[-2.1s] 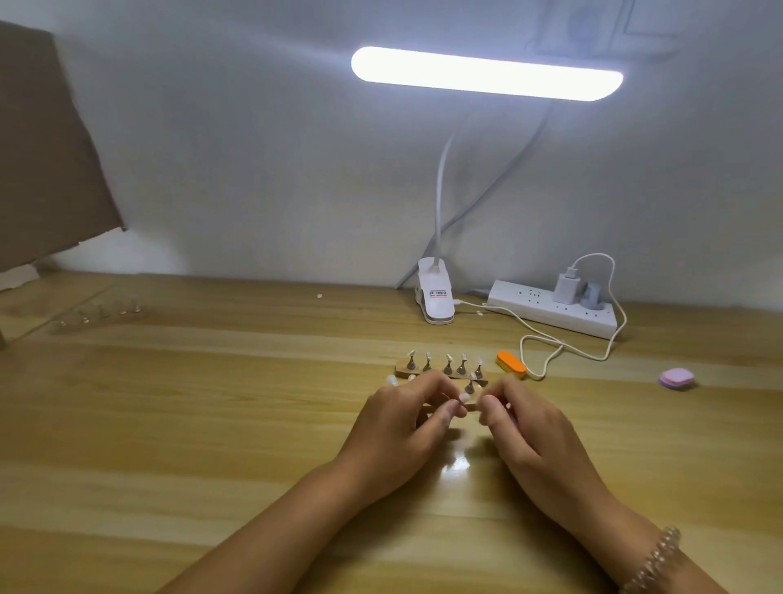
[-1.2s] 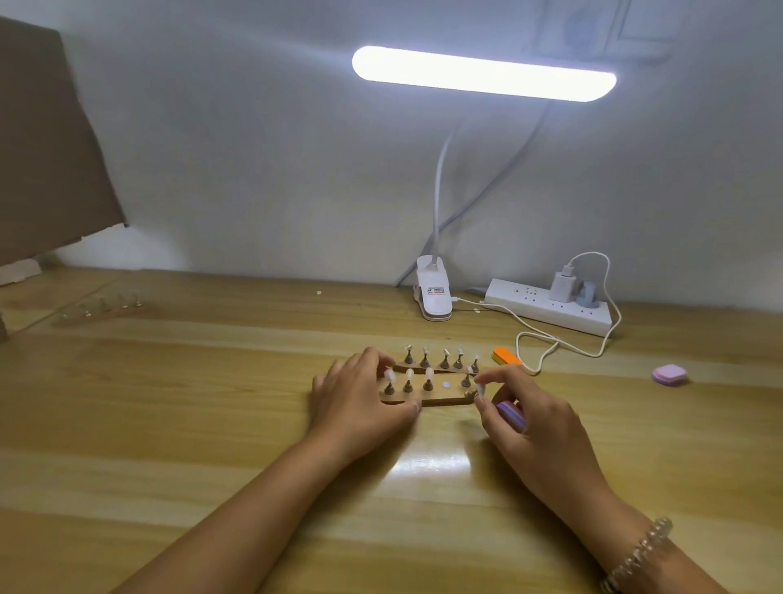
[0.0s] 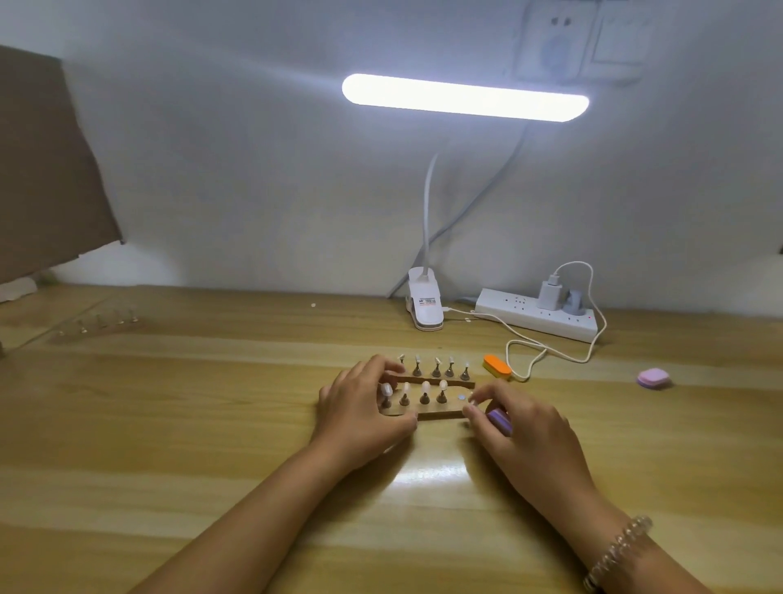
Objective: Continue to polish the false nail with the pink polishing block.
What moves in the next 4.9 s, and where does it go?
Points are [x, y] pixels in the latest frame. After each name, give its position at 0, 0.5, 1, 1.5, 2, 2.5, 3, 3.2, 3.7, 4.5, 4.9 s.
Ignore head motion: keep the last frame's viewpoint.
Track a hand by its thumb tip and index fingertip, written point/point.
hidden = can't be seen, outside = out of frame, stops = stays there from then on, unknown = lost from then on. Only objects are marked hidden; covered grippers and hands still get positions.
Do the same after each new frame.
pink polishing block: [499, 421] [494, 426] [472, 404] [460, 406] [481, 390] [450, 418] [458, 414] [473, 401] [467, 400] [467, 399] [460, 405]
false nail on metal holder: [472, 403] [456, 410] [452, 416] [442, 413] [453, 413] [432, 417] [438, 413] [448, 409] [448, 410] [446, 406] [443, 415]
left hand: [420, 410]/[410, 370] [458, 424]/[459, 418] [453, 414]/[461, 420] [438, 407]/[450, 418] [441, 408]/[456, 418] [436, 409]/[452, 418] [442, 407]/[455, 420] [443, 408]/[457, 419] [445, 410]/[458, 420] [439, 409]/[450, 415] [452, 413]/[448, 421]
right hand: [464, 410]/[469, 405] [452, 415]/[471, 421] [457, 410]/[448, 376] [447, 435]/[458, 396] [467, 405]/[480, 394] [436, 437]/[456, 413] [440, 427]/[469, 414] [458, 414]/[478, 404] [457, 410]/[463, 400] [453, 410]/[464, 392] [446, 414]/[460, 406]

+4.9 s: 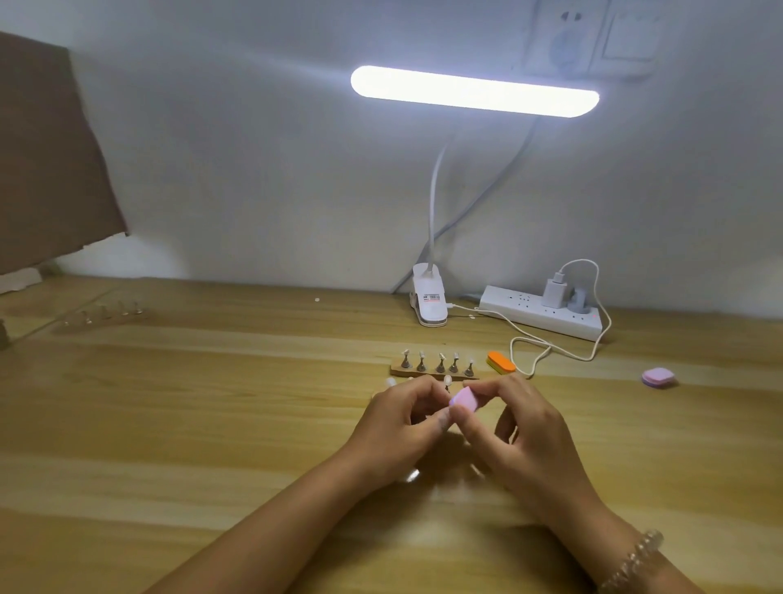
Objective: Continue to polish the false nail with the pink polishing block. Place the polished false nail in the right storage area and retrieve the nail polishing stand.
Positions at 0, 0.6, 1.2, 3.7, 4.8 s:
pink polishing block: [462, 402] [469, 400] [489, 412] [430, 456] [466, 397]
false nail on metal holder: [448, 410] [455, 412] [464, 403] hidden hidden
false nail on metal holder: [405, 360] [405, 360] [405, 360] hidden [422, 383]

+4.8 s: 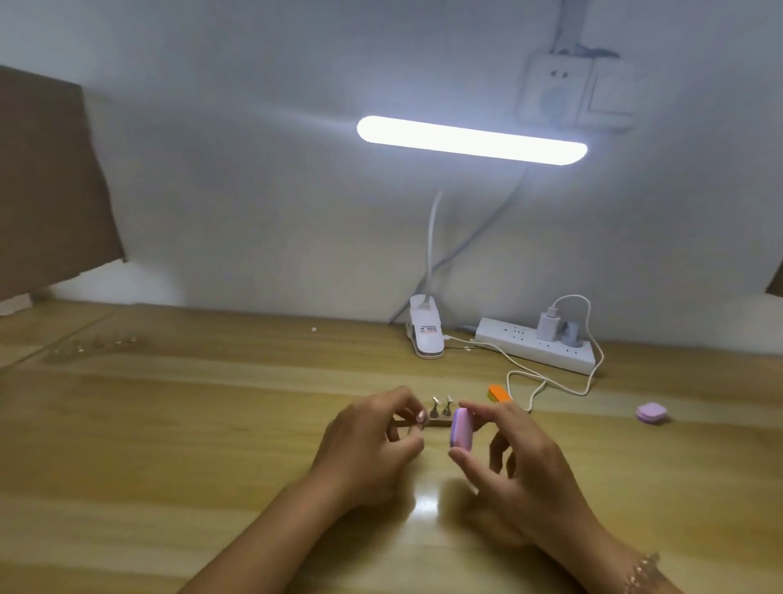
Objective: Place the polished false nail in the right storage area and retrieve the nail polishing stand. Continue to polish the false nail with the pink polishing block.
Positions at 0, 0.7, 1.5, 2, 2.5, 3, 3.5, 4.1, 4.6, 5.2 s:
pink polishing block: [461, 430] [448, 446] [445, 447] [455, 440] [450, 441] [459, 443] [454, 449] [486, 410] [455, 434] [442, 448]
false nail on metal holder: [421, 419] [431, 452] [435, 445] [441, 459] [439, 446] [439, 453] [433, 453] [440, 440] [440, 441] [428, 455]
left hand: [418, 430]/[419, 423] [432, 450]/[451, 443] [436, 446]/[443, 452] [449, 464]/[449, 456] [441, 449]/[448, 451] [440, 455]/[446, 454] [438, 451]/[449, 452] [435, 441]/[443, 455] [432, 443]/[443, 451] [438, 451]/[448, 452]
right hand: [449, 458]/[455, 413] [435, 467]/[449, 438] [440, 457]/[459, 450] [444, 454]/[453, 428] [446, 448]/[445, 430] [439, 461]/[469, 442] [435, 465]/[464, 445] [473, 423]/[489, 410] [440, 459]/[457, 432] [433, 463]/[459, 450]

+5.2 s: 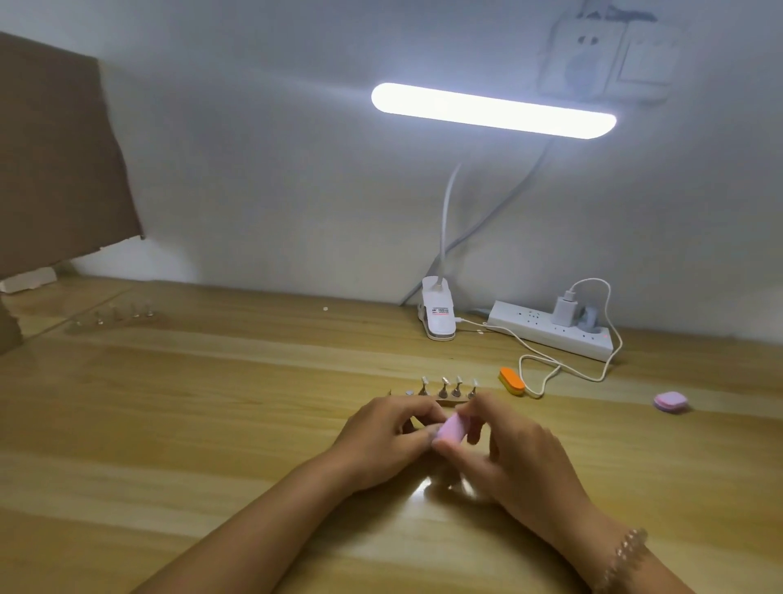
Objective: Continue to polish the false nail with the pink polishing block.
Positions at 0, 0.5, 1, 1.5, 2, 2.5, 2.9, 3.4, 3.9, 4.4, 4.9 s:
pink polishing block: [451, 430] [466, 407] [454, 420] [461, 410] [472, 414] [467, 418] [465, 423] [470, 414] [450, 438] stops
false nail on metal holder: [436, 432] [449, 415] [439, 423] [444, 420] [407, 369] [408, 389] stops
false nail on metal holder: [423, 386] [423, 386] [423, 386] [423, 386] [423, 386] [423, 386] [423, 386] [446, 414] [434, 433] stops
left hand: [445, 429]/[456, 431] [445, 416]/[454, 425] [440, 422]/[450, 427] [441, 419]/[452, 425] [404, 373]/[412, 375] [411, 386]/[411, 388] [415, 391]/[407, 384] [441, 421]/[444, 413] [439, 437]/[452, 428] stops
right hand: [440, 440]/[467, 429] [465, 416]/[470, 412] [443, 438]/[467, 423] [449, 438]/[466, 421] [464, 436]/[482, 420] [462, 435]/[469, 414] [460, 445]/[469, 420] [464, 433]/[477, 417] [441, 456]/[458, 433] [441, 460]/[455, 433] [444, 463]/[460, 441]

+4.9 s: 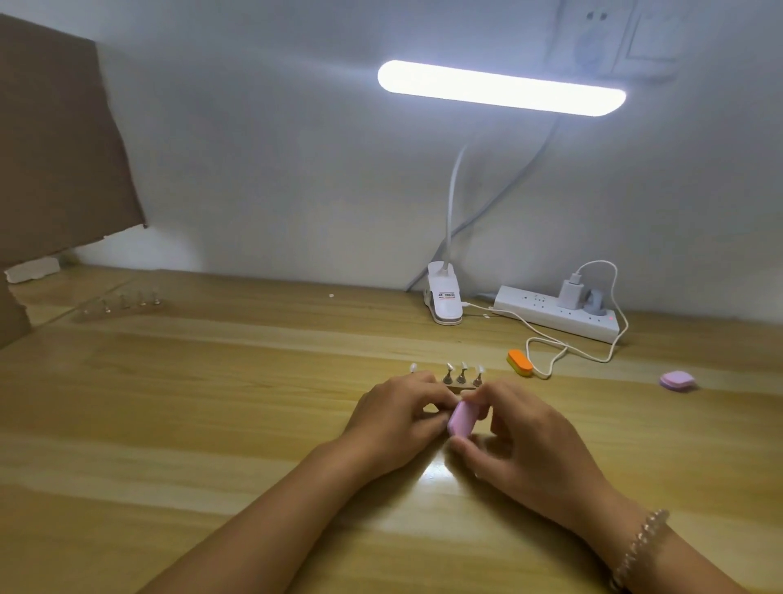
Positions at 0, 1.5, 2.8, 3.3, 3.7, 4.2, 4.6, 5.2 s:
pink polishing block: [462, 419] [464, 405] [478, 392] [481, 396] [464, 419] [460, 416] [474, 398] [459, 415]
false nail on metal holder: [448, 414] [451, 401] [460, 405] [463, 411] [452, 415] [447, 403] [457, 399] [448, 405]
right hand: [458, 440]/[473, 419] [460, 435]/[473, 406] [465, 411]/[487, 397] [470, 418]/[488, 402] [461, 439]/[474, 413] [460, 442]/[470, 410] [463, 426]/[484, 403] [456, 440]/[472, 408]

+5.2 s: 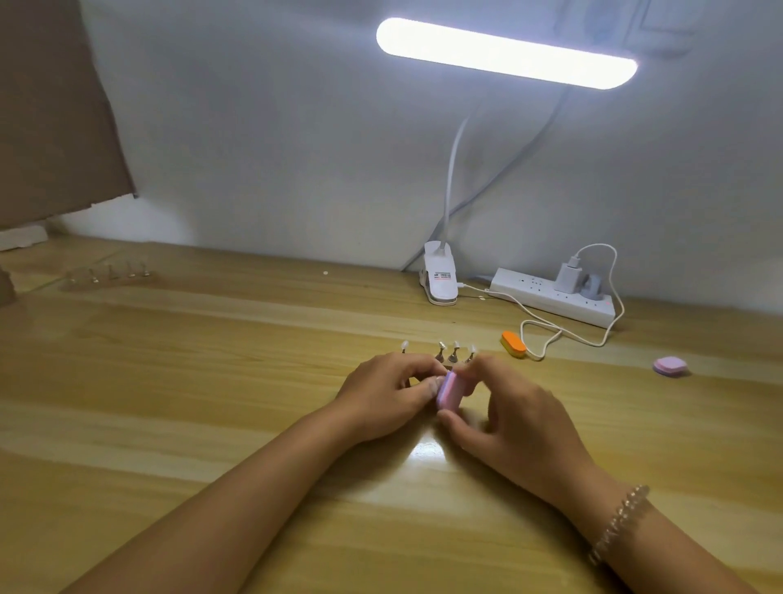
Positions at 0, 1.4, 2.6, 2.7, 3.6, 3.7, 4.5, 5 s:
pink polishing block: [449, 392] [452, 382] [461, 376] [448, 389] [487, 357] [473, 369] [471, 370] [458, 386]
left hand: [441, 378]/[452, 388] [436, 383]/[453, 384] [439, 386]/[455, 389] [434, 385]/[452, 386] [442, 380]/[453, 384] [443, 383]/[452, 384] [446, 385]/[455, 386] [439, 393]/[454, 389]
right hand: [444, 417]/[462, 386] [455, 411]/[448, 363] [453, 393]/[460, 373] [448, 404]/[453, 381] [478, 372]/[489, 357] [466, 383]/[475, 366] [465, 375]/[473, 366] [449, 403]/[466, 382]

